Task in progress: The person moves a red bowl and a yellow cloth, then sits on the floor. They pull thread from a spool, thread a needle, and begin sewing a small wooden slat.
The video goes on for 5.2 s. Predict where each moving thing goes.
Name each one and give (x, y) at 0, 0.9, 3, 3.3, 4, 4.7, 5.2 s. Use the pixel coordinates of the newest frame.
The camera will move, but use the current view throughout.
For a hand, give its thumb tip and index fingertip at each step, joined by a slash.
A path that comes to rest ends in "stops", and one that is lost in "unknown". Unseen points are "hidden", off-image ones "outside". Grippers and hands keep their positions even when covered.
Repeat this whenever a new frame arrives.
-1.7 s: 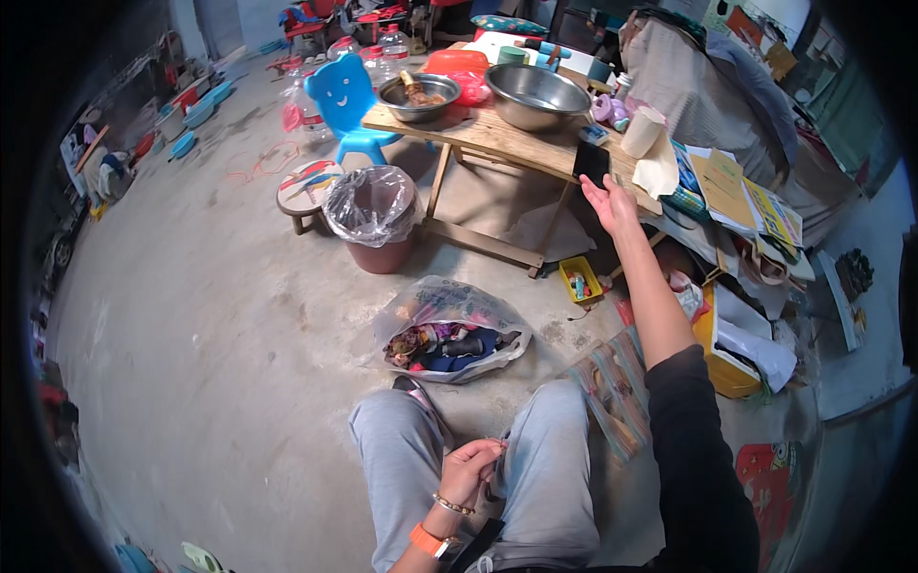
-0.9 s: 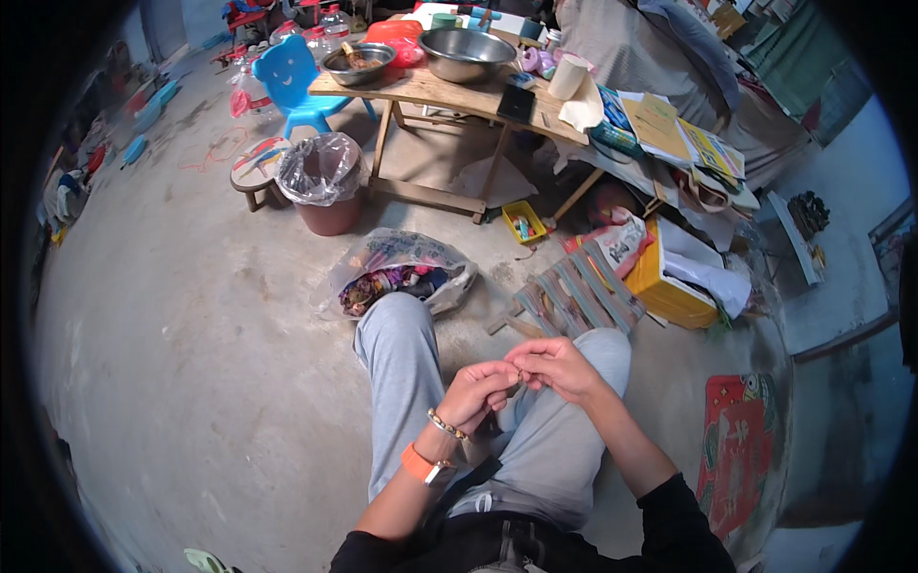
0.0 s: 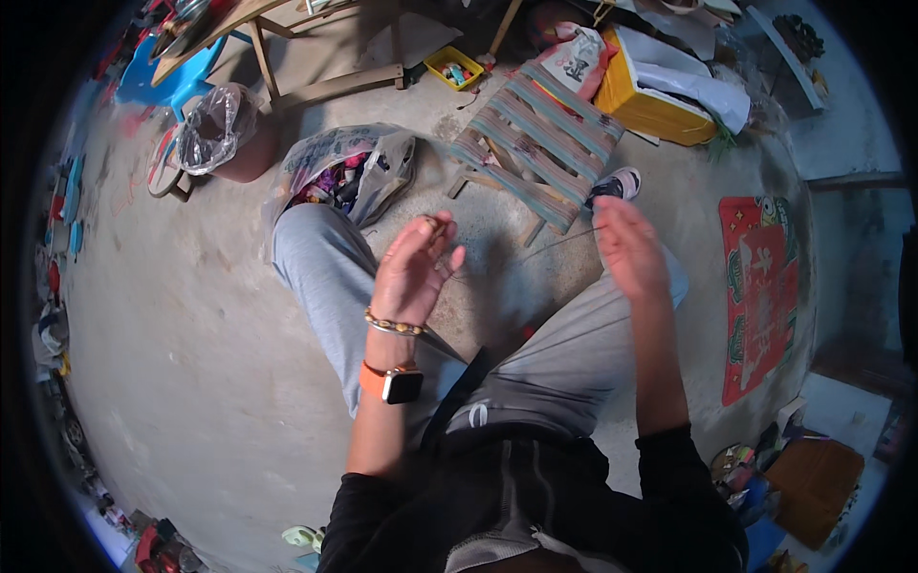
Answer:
folding stool with striped straps: (538, 143) (538, 143) (483, 228) (485, 228) (482, 221) stops
needle with dark thread: (552, 245) (526, 230) hidden hidden (435, 266) (436, 275) (432, 273)
left hand: (420, 230)/(427, 227) (364, 244)/(369, 240) (386, 225)/(388, 233) (415, 244)/(413, 249) (406, 226)/(408, 235) (399, 219)/(403, 223) (406, 224)/(408, 234)
right hand: (616, 213)/(603, 201) (684, 213)/(678, 216) unknown

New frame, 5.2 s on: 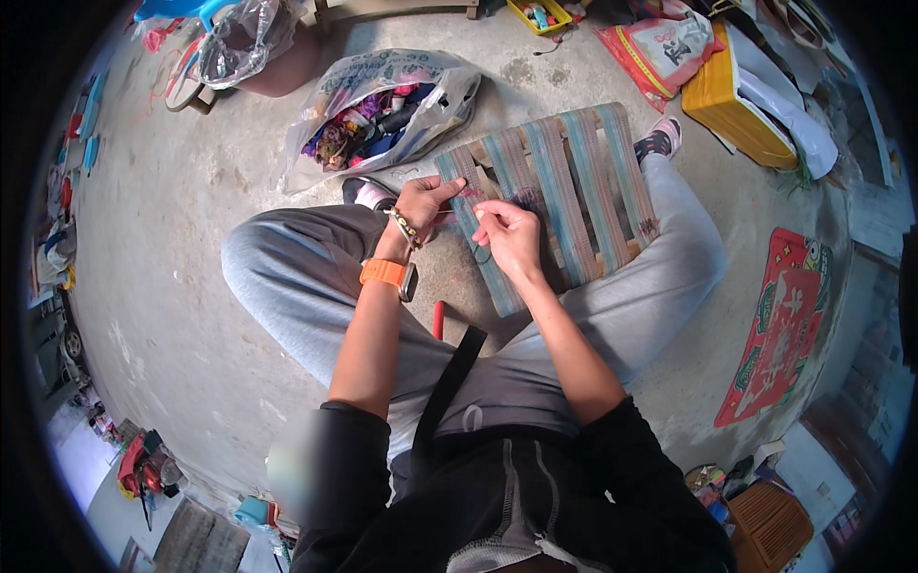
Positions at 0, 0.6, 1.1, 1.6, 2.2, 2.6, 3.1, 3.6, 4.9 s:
needle with dark thread: (479, 244) (490, 242) (486, 246) (488, 245) (490, 243) (489, 242) (499, 238) (495, 238) (492, 242)
left hand: (461, 181)/(460, 192) (467, 200)/(470, 200) (466, 201)/(469, 200) (470, 201)/(472, 200) (473, 201)/(476, 197) (471, 202)/(474, 199) (473, 199)/(479, 197) (470, 201)/(479, 197) (475, 207)/(482, 207)
right hand: (483, 212)/(476, 210) (502, 219)/(498, 219) (490, 218)/(488, 224) (493, 220)/(492, 222) (500, 224)/(496, 227) (497, 223)/(494, 226) (518, 211)/(514, 207) (504, 218)/(499, 212) (494, 212)/(490, 206)

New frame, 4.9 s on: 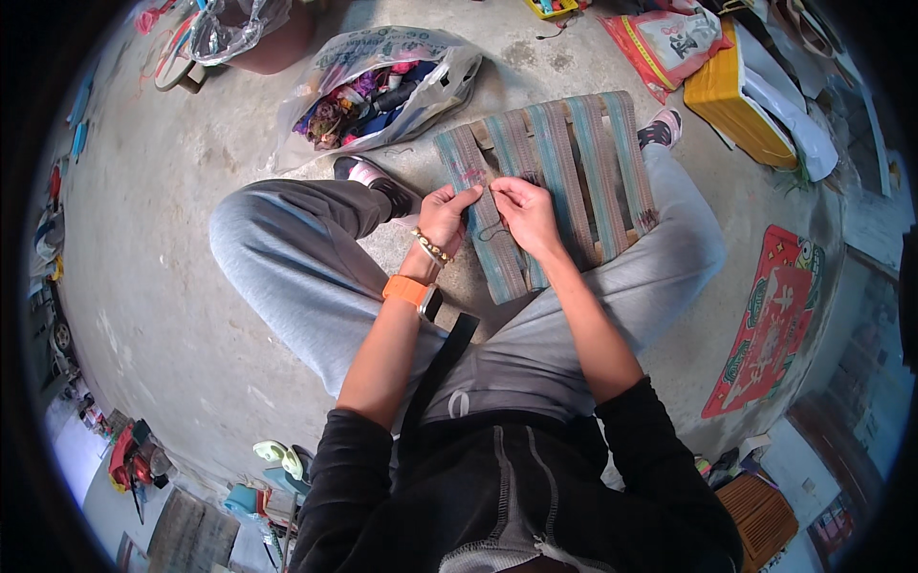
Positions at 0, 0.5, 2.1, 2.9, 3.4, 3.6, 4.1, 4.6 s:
needle with dark thread: (491, 225) (491, 225) (487, 217) (591, 98) (545, 136) (531, 148) (481, 169) (478, 166)
left hand: (473, 189)/(481, 188) (473, 189)/(480, 187) (474, 190)/(475, 191) (475, 187)/(471, 198) (469, 173)/(469, 176) (463, 162)/(465, 166) stops

